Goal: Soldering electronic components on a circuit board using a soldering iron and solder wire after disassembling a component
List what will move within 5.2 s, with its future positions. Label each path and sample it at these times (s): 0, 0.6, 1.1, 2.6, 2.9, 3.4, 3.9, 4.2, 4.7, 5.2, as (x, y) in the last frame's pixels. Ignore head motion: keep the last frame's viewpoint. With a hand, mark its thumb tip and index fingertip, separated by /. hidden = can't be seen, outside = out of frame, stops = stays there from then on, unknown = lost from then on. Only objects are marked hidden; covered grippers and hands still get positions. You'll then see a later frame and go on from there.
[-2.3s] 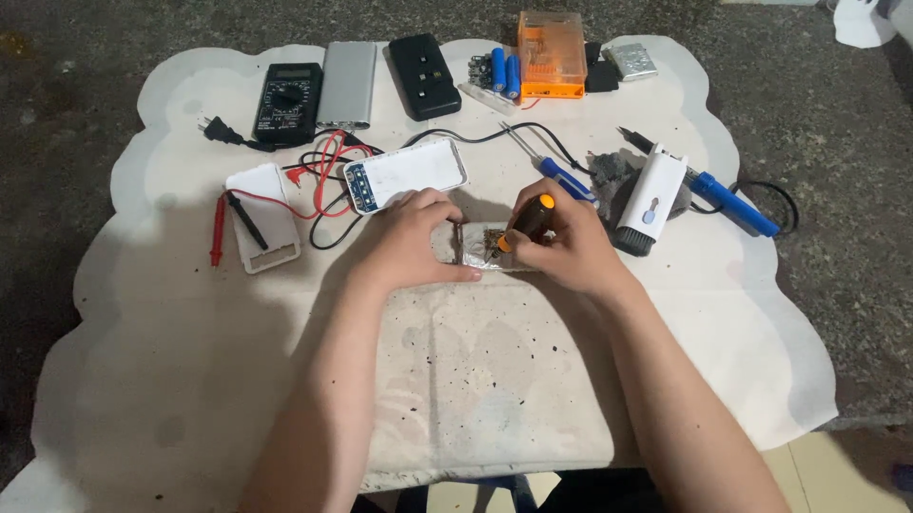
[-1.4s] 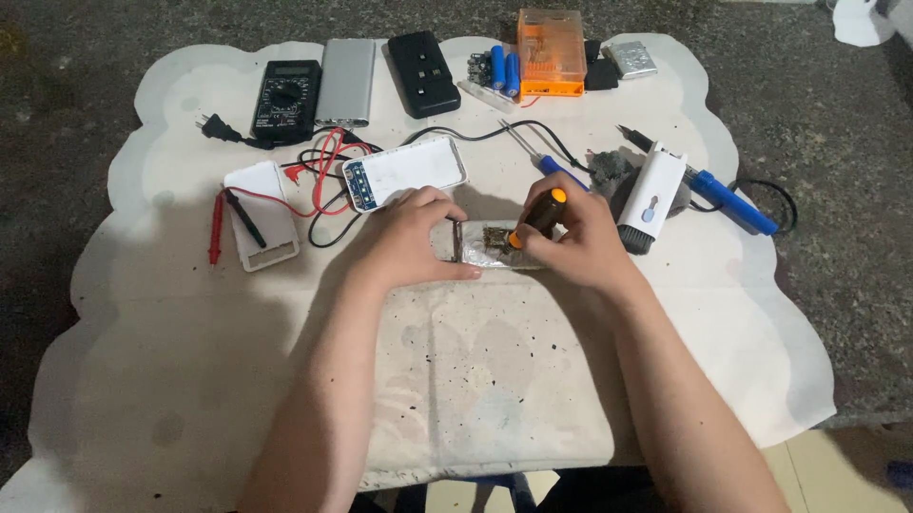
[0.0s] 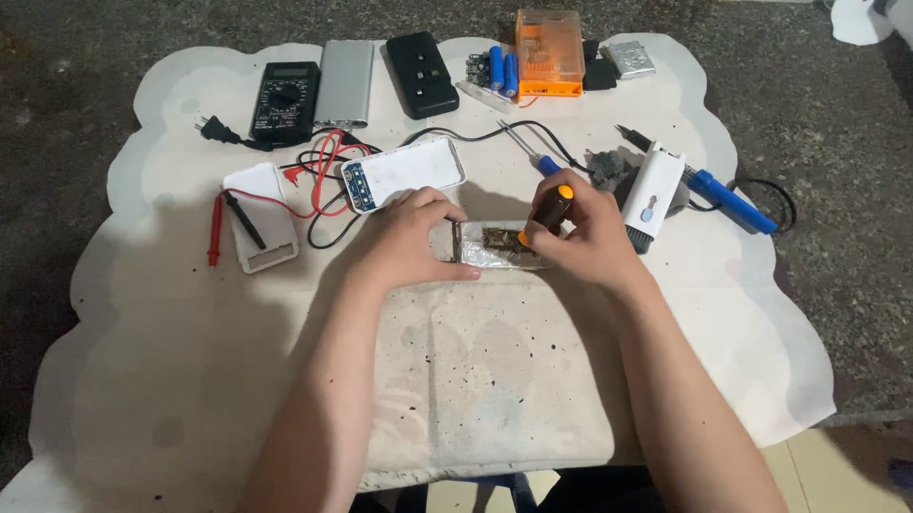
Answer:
orange and black screwdriver: (546, 214) (547, 215) (548, 216) (552, 215) (553, 215) (556, 218) (570, 219) (568, 219) (567, 219) (575, 216)
right hand: (530, 228)/(538, 205) (531, 227)/(539, 203) (530, 228)/(536, 207) (536, 229)/(540, 208) (536, 227)/(540, 209) (535, 230)/(542, 214) (547, 227)/(556, 214) stops

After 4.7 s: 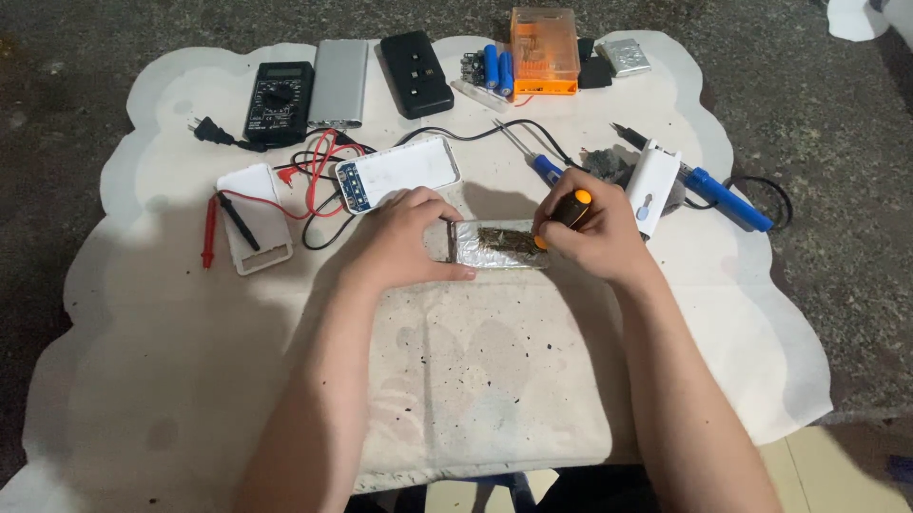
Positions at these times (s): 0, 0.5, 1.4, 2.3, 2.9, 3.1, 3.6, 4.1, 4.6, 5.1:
orange and black screwdriver: (562, 218) (570, 215) (570, 216) (578, 210) (574, 206) (573, 205) (572, 202) (580, 200) (572, 198) (572, 197)
right hand: (541, 228)/(547, 214) (547, 226)/(552, 214) (552, 228)/(551, 216) (557, 217)/(563, 206) (558, 212)/(562, 198) (555, 211)/(560, 196) (555, 208)/(559, 192) (562, 199)/(570, 188) stops

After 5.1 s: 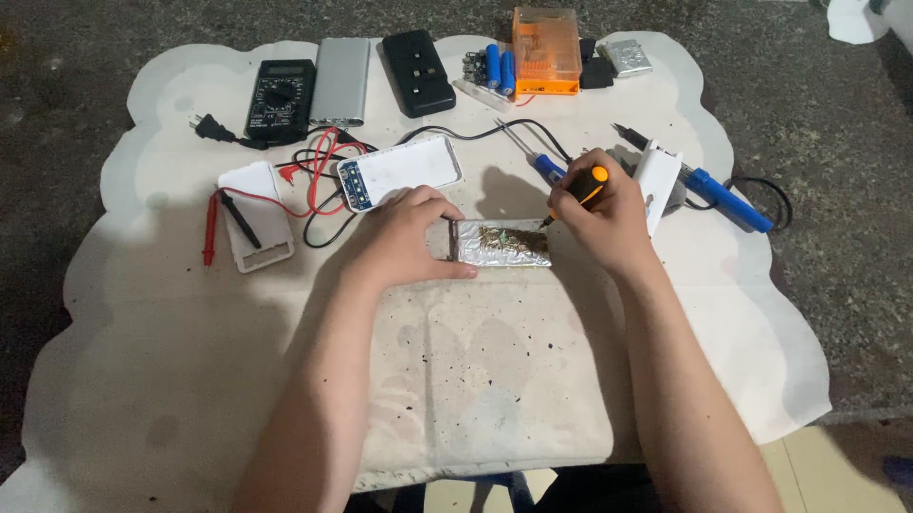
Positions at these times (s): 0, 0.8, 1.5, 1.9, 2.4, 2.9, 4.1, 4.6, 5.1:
orange and black screwdriver: (573, 197) (567, 194) (558, 198) (558, 196) (560, 195) (550, 198) (553, 197) (538, 203) (539, 201)
right hand: (560, 196)/(569, 185) (568, 188)/(565, 177) (559, 190)/(553, 185) (560, 186)/(553, 182) (559, 184)/(556, 180) (547, 189)/(545, 184) (549, 188)/(554, 183) (534, 198)/(536, 188) (539, 193)/(538, 189)

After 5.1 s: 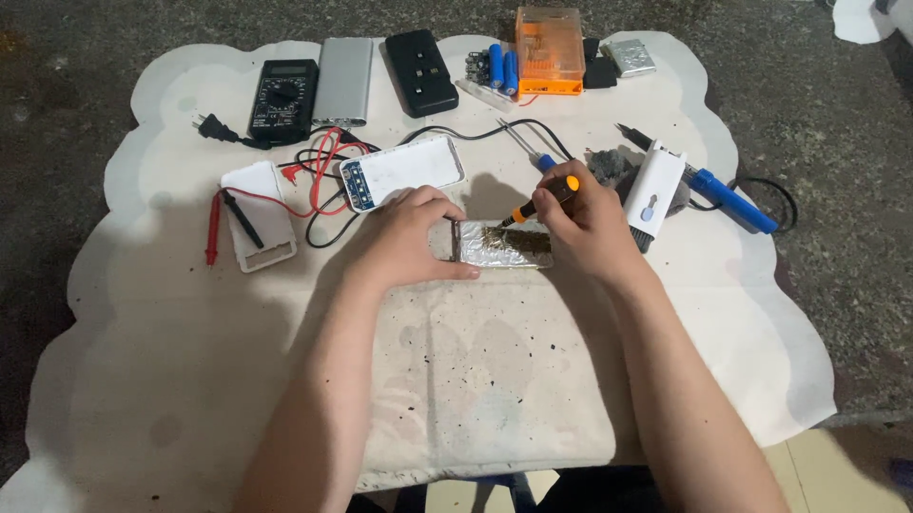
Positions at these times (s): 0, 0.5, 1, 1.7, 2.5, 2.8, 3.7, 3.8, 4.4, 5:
orange and black screwdriver: (542, 201) (540, 203) (535, 206) (535, 207) (544, 178) (539, 195) (531, 194) stops
blue soldering iron: (703, 182) (703, 182) (703, 182) (703, 182) (703, 182) (703, 182) (699, 176) (703, 163) (800, 89) (794, 103)
right hand: (542, 193)/(541, 189) (536, 193)/(534, 189) (532, 197)/(526, 192) (530, 199)/(525, 194) (547, 187)/(543, 162) (544, 216)/(543, 189) (702, 198)/(720, 179) (707, 183)/(728, 158) (799, 122)/(810, 99) (726, 134)/(753, 124)

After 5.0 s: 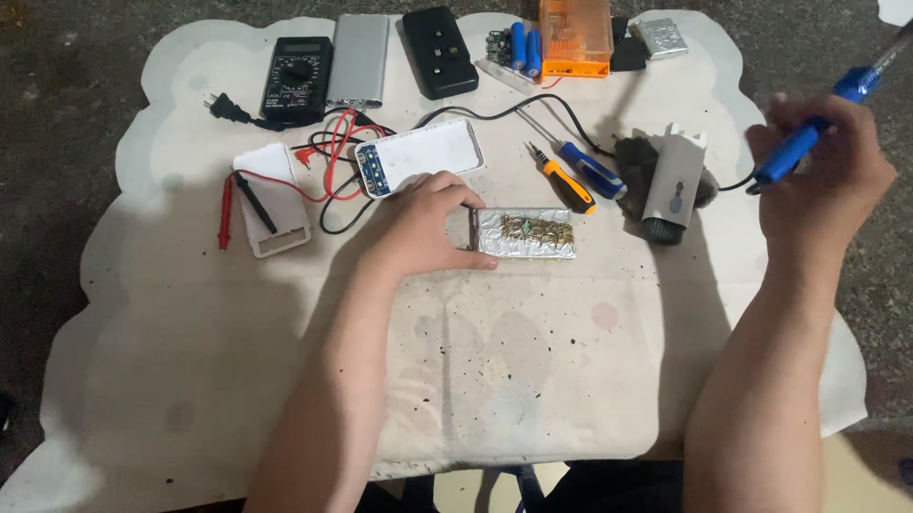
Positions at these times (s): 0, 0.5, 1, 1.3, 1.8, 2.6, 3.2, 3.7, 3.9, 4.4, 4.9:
blue soldering iron: (853, 88) (671, 172) (675, 127) (728, 135) (826, 137) (816, 131) (735, 123) (637, 155) (629, 160) (625, 162) (622, 164)
blue-handled screwdriver: (575, 157) (575, 157) (575, 157) (575, 157) (575, 157) (615, 176) (437, 100) (412, 163) (419, 166) stops
left hand: (492, 269)/(480, 214) (511, 218)/(505, 151) (605, 158)/(591, 159) (665, 162)/(649, 158) (582, 165)/(602, 183) (594, 175)/(591, 167) (418, 91)/(413, 85) (398, 150)/(385, 138) (403, 153)/(392, 140) stops
right hand: (766, 122)/(799, 111) (681, 232)/(674, 220) (825, 111)/(856, 96) (744, 120)/(703, 100) (864, 116)/(854, 118) (858, 121)/(837, 129) (748, 112)/(752, 118) (644, 138)/(649, 146) (630, 143)/(636, 148) (629, 147)/(634, 149) (626, 149)/(626, 151)

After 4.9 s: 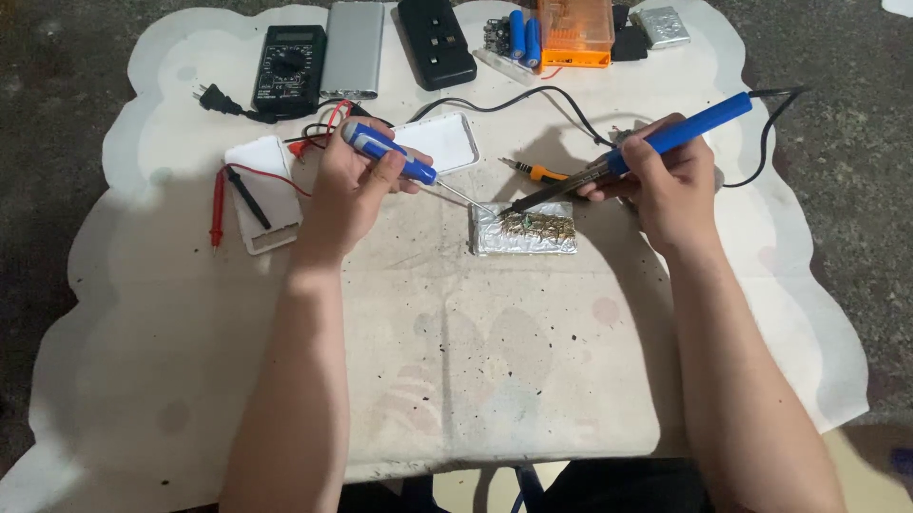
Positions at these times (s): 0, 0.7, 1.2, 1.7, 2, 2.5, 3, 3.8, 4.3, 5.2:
blue soldering iron: (625, 158) (626, 158) (626, 158) (625, 159) (626, 159) (615, 166) (617, 169) (634, 166) (630, 166) (649, 162)
right hand: (627, 142)/(627, 144) (629, 143)/(628, 146) (628, 143)/(629, 148) (626, 143)/(628, 150) (626, 143)/(630, 148) (617, 150)/(620, 156) (616, 155)/(619, 163) (635, 145)/(644, 154) (633, 146)/(637, 157) (648, 141)/(657, 152)

